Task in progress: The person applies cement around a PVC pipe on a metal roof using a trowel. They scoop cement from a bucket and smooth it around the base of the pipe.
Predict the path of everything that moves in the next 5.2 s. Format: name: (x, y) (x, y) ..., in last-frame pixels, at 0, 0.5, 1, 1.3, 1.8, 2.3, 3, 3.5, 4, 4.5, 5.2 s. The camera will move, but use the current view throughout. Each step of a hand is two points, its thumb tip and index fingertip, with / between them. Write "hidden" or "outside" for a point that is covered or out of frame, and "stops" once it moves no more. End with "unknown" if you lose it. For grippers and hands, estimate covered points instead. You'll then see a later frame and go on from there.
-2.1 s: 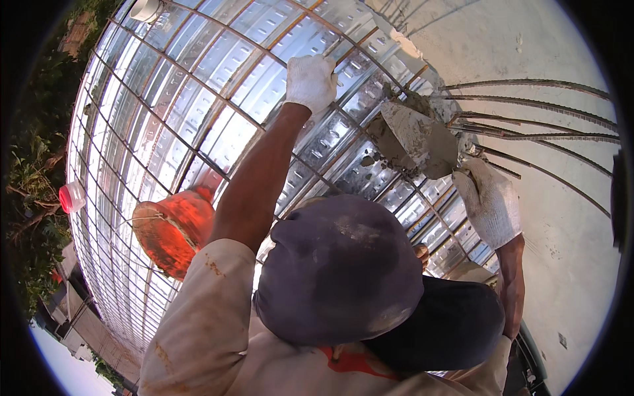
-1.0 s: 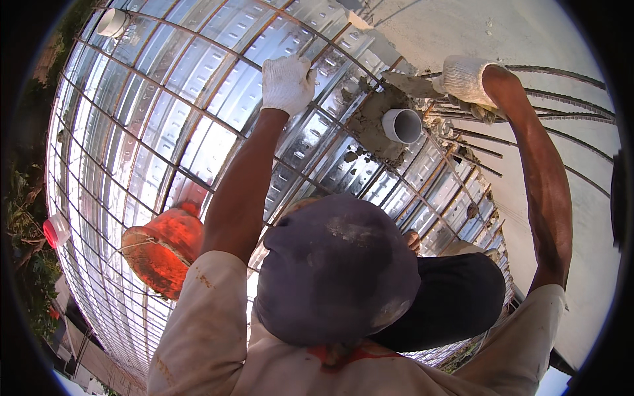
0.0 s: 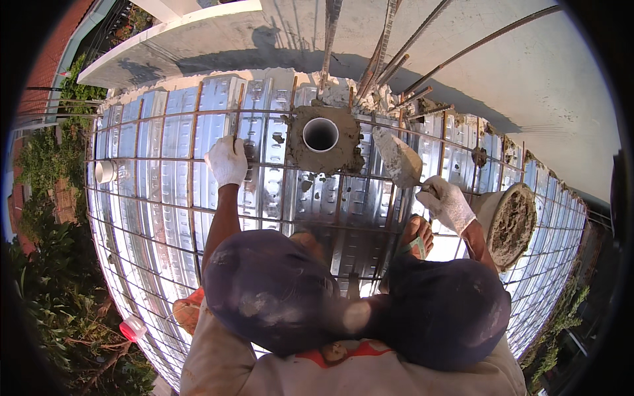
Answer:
metal trowel with wooden handle: (401, 164) (529, 254) (499, 243) (496, 245) (505, 242) (455, 182) (447, 142) (436, 125) (430, 123) (439, 132) (440, 131)
left hand: (237, 139)/(234, 144) (227, 138)/(217, 144) (228, 139)/(216, 144) (231, 141)/(219, 146) (238, 142)/(226, 148) stops
right hand: (421, 195)/(426, 194) (527, 279)/(529, 283) (500, 261)/(503, 262) (501, 263)/(499, 270) (502, 262)/(498, 258) (458, 209)/(451, 211) (459, 166)/(446, 171) (449, 140)/(441, 145) (446, 137)/(437, 141) (455, 150)/(444, 160) (454, 141)/(463, 142)

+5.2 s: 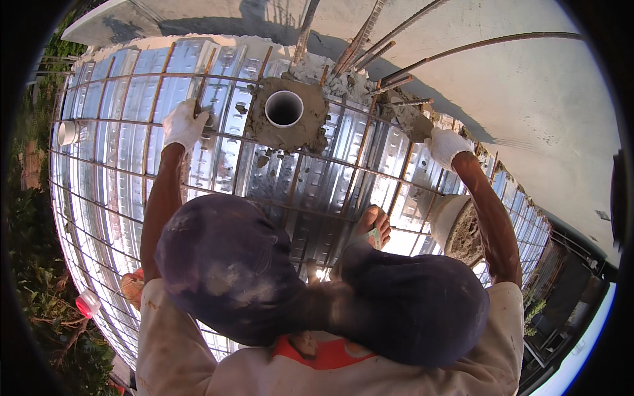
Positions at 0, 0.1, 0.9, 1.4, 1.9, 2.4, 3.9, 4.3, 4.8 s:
metal trowel with wooden handle: (417, 127) (428, 129) (434, 138) (495, 254) (495, 246) (483, 245) (396, 117) (349, 162) (445, 208)
left hand: (206, 112)/(196, 111) (206, 112)/(195, 111) (207, 112)/(199, 109) (195, 112)/(187, 112) (186, 110)/(178, 108) (195, 111)/(187, 108) (209, 114)/(196, 109) (208, 115)/(195, 110) (203, 111)/(194, 108)
right hand: (430, 140)/(438, 142) (439, 140)/(447, 140) (450, 151)/(458, 145) (494, 281)/(497, 286) (488, 269)/(492, 271) (480, 277)/(485, 274) (399, 158)/(405, 156) (371, 179)/(358, 190) (441, 248)/(446, 242)

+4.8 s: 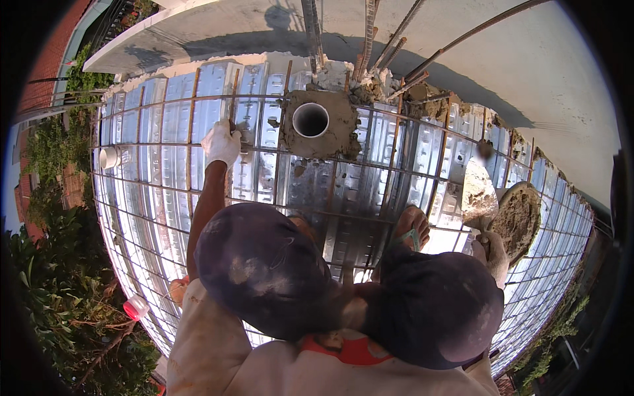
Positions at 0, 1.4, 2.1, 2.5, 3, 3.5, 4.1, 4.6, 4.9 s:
metal trowel with wooden handle: (478, 201) (504, 252) (502, 250) (424, 174) (369, 115) (343, 107) (501, 219) (504, 245) (507, 250)
right hand: (477, 243)/(482, 236) (516, 278)/(522, 282) (506, 271)/(503, 268) (445, 211)/(437, 204) (386, 140)/(395, 141) (355, 116)/(372, 126) (498, 256)/(496, 255) (508, 271)/(512, 273) (509, 275)/(513, 277)

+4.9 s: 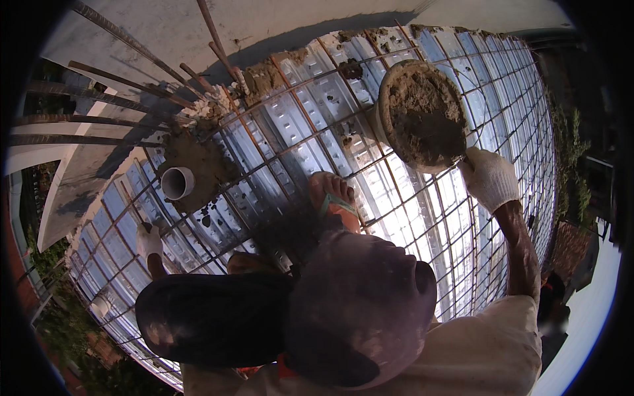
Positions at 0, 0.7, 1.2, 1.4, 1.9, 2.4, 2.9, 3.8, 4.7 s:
metal trowel with wooden handle: (443, 142) (430, 148) (440, 150) (392, 151) (241, 124) (211, 142) (203, 131) (199, 143) (422, 96)
right hand: (464, 163)/(472, 161) (456, 165)/(460, 160) (463, 173)/(460, 174) (423, 179)/(414, 176) (275, 148)/(271, 140) (226, 146)/(243, 149) (220, 121)/(213, 134) (212, 144)/(217, 166) (445, 137)/(448, 134)

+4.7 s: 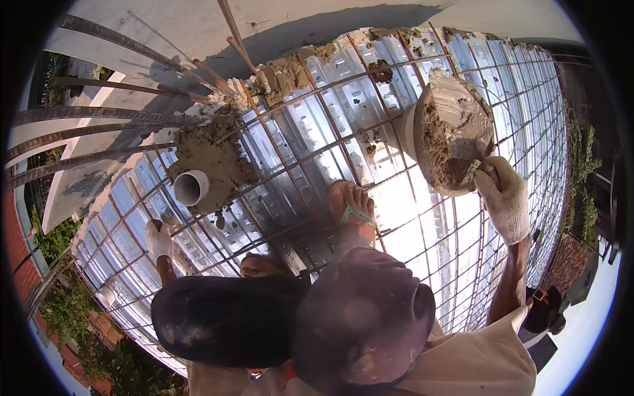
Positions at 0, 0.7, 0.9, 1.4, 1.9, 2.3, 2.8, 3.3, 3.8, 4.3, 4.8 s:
metal trowel with wooden handle: (464, 124) (467, 153) (468, 164) (455, 170) (411, 155) (209, 187) (161, 180) (166, 161) (232, 154) (234, 129) (211, 132)
left hand: (165, 224)/(159, 224) (167, 216)/(161, 215) (165, 218)/(160, 217) (167, 218)/(161, 219) (171, 209)/(165, 217) (164, 207)/(166, 214) (164, 206)/(168, 214) (164, 204)/(168, 212) (164, 207)/(167, 213) (165, 205)/(168, 212) (154, 200)/(144, 200)
right hand: (479, 172)/(482, 169) (481, 181)/(488, 179) (481, 188)/(488, 185) (469, 195)/(471, 190) (434, 190)/(431, 183) (241, 207)/(246, 195) (179, 195)/(190, 191) (181, 157)/(178, 170) (240, 145)/(250, 161) (257, 135)/(269, 137) (243, 152)/(234, 138)

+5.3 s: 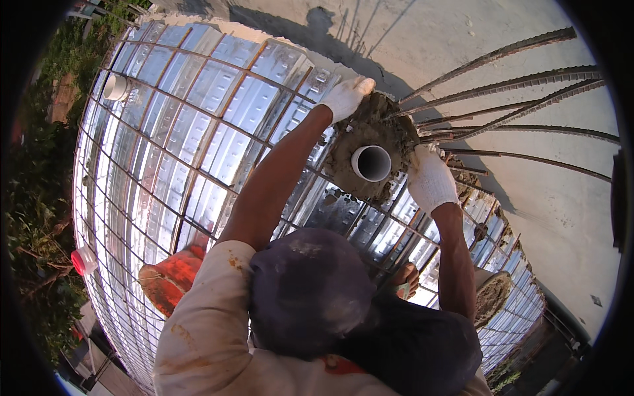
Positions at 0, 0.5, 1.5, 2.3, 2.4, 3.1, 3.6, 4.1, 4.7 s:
metal trowel with wooden handle: (411, 139) (410, 142) (407, 140) (422, 223) (423, 224) (424, 202) (405, 159) (439, 250) (492, 306)
left hand: (369, 89)/(371, 82) (383, 82)/(375, 85) (378, 82)/(373, 79) (379, 118)/(378, 102) (381, 117)/(378, 101) (377, 102)/(375, 103) (305, 133)/(309, 130) (420, 210)/(412, 185) (423, 320)/(433, 280)
right hand: (419, 169)/(420, 159) (420, 173)/(421, 160) (423, 166)/(423, 158) (411, 270)/(412, 258) (412, 271)/(413, 258) (417, 230)/(421, 220) (415, 206)/(419, 189) (420, 286)/(422, 279) (461, 328)/(471, 328)

